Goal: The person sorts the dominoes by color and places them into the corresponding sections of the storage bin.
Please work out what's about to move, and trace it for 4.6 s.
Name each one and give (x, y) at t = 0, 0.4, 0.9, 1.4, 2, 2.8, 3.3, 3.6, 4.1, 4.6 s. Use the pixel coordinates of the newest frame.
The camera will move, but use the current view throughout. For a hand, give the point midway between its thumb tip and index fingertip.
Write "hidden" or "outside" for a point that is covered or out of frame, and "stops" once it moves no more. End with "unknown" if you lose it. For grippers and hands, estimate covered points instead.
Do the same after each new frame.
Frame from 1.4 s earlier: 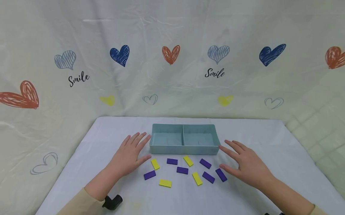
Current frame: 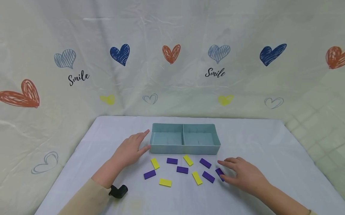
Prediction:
purple domino: (220, 174) (220, 174) (221, 174) (222, 174) (222, 173) (223, 166) (224, 157) (219, 150) (202, 142) (185, 136)
right hand: (224, 172) (223, 177) (223, 178) (224, 177) (226, 177) (228, 169) (229, 160) (225, 153) (208, 144) (191, 138)

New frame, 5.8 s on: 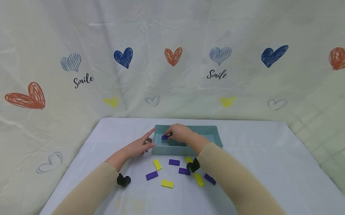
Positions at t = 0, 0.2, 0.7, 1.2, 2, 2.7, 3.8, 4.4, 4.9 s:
purple domino: (166, 137) (165, 139) (164, 139) (161, 138) stops
right hand: (170, 138) (169, 139) (169, 140) (165, 139) (163, 138) (167, 137) (184, 139) (200, 150) (211, 161)

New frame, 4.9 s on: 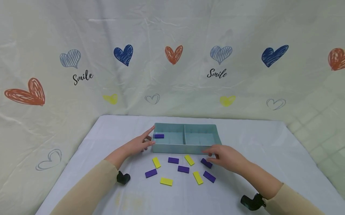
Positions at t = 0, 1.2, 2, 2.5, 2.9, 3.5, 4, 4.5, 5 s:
purple domino: (206, 163) (206, 162) (208, 156) (204, 149) (196, 141) (185, 135) (173, 132) (165, 132) (161, 133)
right hand: (210, 159) (212, 168) (215, 160) (212, 152) (203, 144) (191, 138) (179, 135) (171, 134) (167, 134)

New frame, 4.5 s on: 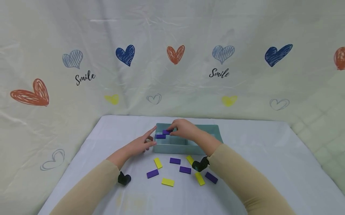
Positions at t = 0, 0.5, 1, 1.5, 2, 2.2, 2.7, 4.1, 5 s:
purple domino: (167, 132) (163, 133) (161, 135) (160, 135) (160, 136) (160, 136) hidden (161, 136) (161, 136)
right hand: (173, 134) (169, 133) (166, 135) stops

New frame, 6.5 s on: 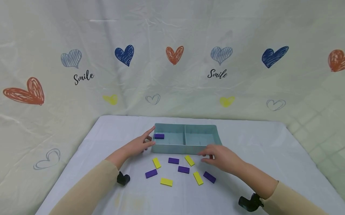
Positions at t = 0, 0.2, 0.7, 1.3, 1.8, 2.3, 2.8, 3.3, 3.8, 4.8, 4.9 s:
purple domino: (210, 177) (210, 177) (210, 177) (209, 176) (210, 175) (211, 168) (208, 158) (200, 146) (189, 138) (170, 132) (168, 131)
right hand: (205, 160) (208, 165) (212, 177) (213, 180) (214, 177) (216, 171) (214, 162) (207, 149) (195, 140) (175, 134) (173, 133)

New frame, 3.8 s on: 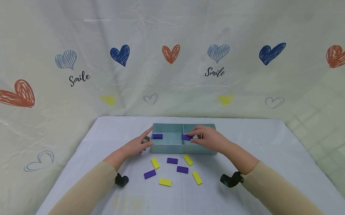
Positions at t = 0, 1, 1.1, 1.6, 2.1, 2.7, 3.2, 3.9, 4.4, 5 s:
purple domino: (187, 138) (168, 132) (166, 132) (161, 134) (157, 135) stops
right hand: (193, 140) (173, 134) (171, 133) (167, 135) (164, 135) (163, 135) (163, 136) (162, 135) (165, 135) (172, 137)

